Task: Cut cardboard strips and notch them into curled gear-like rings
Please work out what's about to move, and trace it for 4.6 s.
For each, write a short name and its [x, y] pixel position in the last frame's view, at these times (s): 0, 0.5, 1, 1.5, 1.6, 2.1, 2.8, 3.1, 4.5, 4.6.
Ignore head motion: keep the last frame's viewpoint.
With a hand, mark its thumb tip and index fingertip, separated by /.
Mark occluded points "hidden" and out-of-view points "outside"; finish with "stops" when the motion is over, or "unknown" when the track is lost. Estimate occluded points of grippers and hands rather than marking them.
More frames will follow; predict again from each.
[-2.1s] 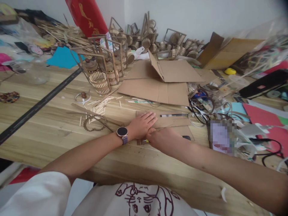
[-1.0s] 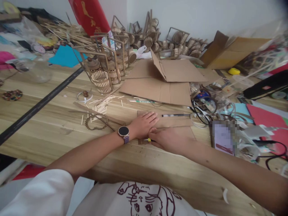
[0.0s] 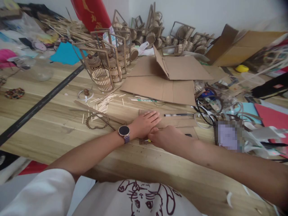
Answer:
yellow and black utility knife: [154, 142] [161, 142] [153, 143] [150, 143] [150, 143] [156, 142] [151, 142] [151, 142] [182, 119] [177, 119]
right hand: [159, 137]/[156, 138] [158, 141]/[157, 139] [152, 141]/[154, 140] [158, 137]/[154, 141] [159, 137]/[155, 141] [160, 137]/[156, 136] [152, 139]/[154, 139] [152, 139]/[154, 139] [175, 119]/[174, 113] [172, 118]/[170, 111]

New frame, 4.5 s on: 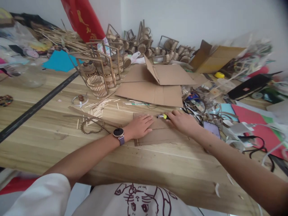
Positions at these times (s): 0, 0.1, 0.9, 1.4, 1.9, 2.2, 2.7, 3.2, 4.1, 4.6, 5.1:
yellow and black utility knife: [170, 118] [167, 119] [175, 121] [175, 121] [175, 121] [175, 121] [175, 121] [175, 121] [175, 121] [175, 121] [163, 119]
rectangular cardboard piece: [160, 134] [160, 134] [161, 134] [160, 133] [162, 133] [164, 135] [165, 138] [164, 136] [162, 137] [157, 133] [155, 133]
left hand: [152, 129]/[153, 121] [150, 126]/[151, 121] [148, 145]/[148, 133] [144, 138]/[145, 137] [148, 145]/[147, 135] [149, 145]/[151, 131] [148, 147]/[151, 132] [147, 145]/[151, 131] [140, 139]/[148, 133] [124, 136]/[134, 129] [123, 135]/[133, 129]
right hand: [166, 120]/[165, 115] [163, 119]/[162, 113] [176, 140]/[168, 137] [188, 133]/[184, 130] [185, 136]/[186, 132] [180, 142]/[184, 142] [167, 149]/[169, 149] [165, 146]/[169, 149] [168, 139]/[170, 149] [162, 137]/[161, 145] [161, 123]/[160, 120]

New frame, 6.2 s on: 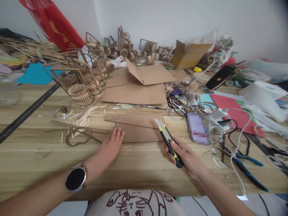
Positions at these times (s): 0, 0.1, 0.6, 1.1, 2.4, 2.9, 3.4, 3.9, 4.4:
yellow and black utility knife: [169, 143] [168, 144] [166, 142] [183, 144] [189, 150] [186, 149] [185, 144] [186, 146] [184, 147]
left hand: [112, 141]/[123, 133] [112, 141]/[123, 133] [112, 141]/[123, 133] [113, 140]/[123, 133] [149, 152]/[158, 141] [149, 145]/[158, 140] [153, 140]/[160, 134] [155, 140]/[160, 134] [146, 132]/[152, 127]
right hand: [169, 141]/[167, 148] [168, 142]/[165, 148] [170, 146]/[164, 150] [186, 148]/[178, 143] [193, 156]/[185, 145] [186, 155]/[179, 143] [185, 149]/[180, 139] [185, 152]/[180, 141] [184, 152]/[179, 141]

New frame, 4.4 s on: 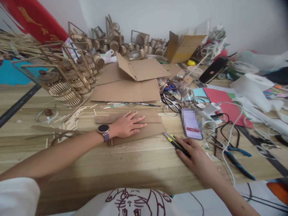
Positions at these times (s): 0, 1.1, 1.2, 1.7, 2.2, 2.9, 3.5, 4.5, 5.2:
yellow and black utility knife: [177, 145] [171, 149] [169, 148] [169, 144] [164, 148] [163, 149] [159, 148] [149, 151] [147, 151]
left hand: [140, 131]/[146, 125] [140, 130]/[146, 125] [140, 129]/[146, 125] [141, 128]/[147, 123] [141, 128]/[147, 122] [134, 125]/[140, 120] unknown
right hand: [178, 149]/[173, 137] [172, 153]/[168, 141] [171, 153]/[167, 141] [169, 148]/[166, 137] [165, 152]/[162, 140] [163, 153]/[161, 141] [160, 153]/[157, 140] [151, 154]/[147, 141] [150, 156]/[144, 143]

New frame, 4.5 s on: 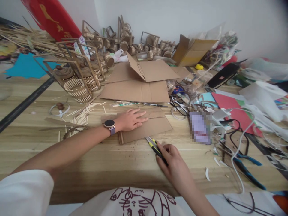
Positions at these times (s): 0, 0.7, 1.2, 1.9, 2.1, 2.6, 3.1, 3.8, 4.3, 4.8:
yellow and black utility knife: [158, 151] [155, 151] [149, 155] [143, 155] [143, 155] [143, 151] [164, 133] [158, 112] stops
rectangular cardboard piece: [145, 128] [146, 127] [145, 127] [145, 127] [145, 127] [145, 127] [145, 127] [143, 124] [138, 121] [133, 123]
wide tapered cardboard strip: [135, 116] [136, 115] [129, 110] stops
thin cardboard strip with barcode: hidden hidden hidden hidden hidden hidden hidden [144, 132] [142, 131] [135, 140]
right hand: [159, 155]/[155, 142] [158, 156]/[153, 143] [153, 160]/[147, 146] [150, 162]/[141, 149] [150, 159]/[141, 148] [150, 154]/[140, 145] [166, 136]/[157, 126] [158, 129]/[156, 121] [157, 124]/[151, 121] [158, 127]/[154, 124]

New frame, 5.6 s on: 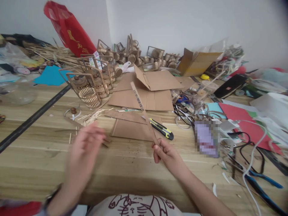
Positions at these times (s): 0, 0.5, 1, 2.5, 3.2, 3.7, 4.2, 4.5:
yellow and black utility knife: [159, 127] [159, 127] [162, 132] [167, 143] [162, 149] [157, 151] [162, 148] [160, 149]
thin cardboard strip with barcode: [144, 113] [133, 118] [137, 124] [145, 122] [147, 124] [145, 123] [146, 123] [143, 122]
left hand: [107, 136]/[105, 127] [137, 137]/[137, 143] [142, 139]/[139, 135] [147, 148]/[146, 143] [146, 150]/[145, 149] stops
right hand: [153, 144]/[154, 151] [150, 139]/[150, 138] [161, 136]/[159, 132] [163, 149]/[163, 138] [161, 152]/[162, 140] [157, 158]/[156, 145] [160, 153]/[160, 141] [158, 154]/[159, 142]

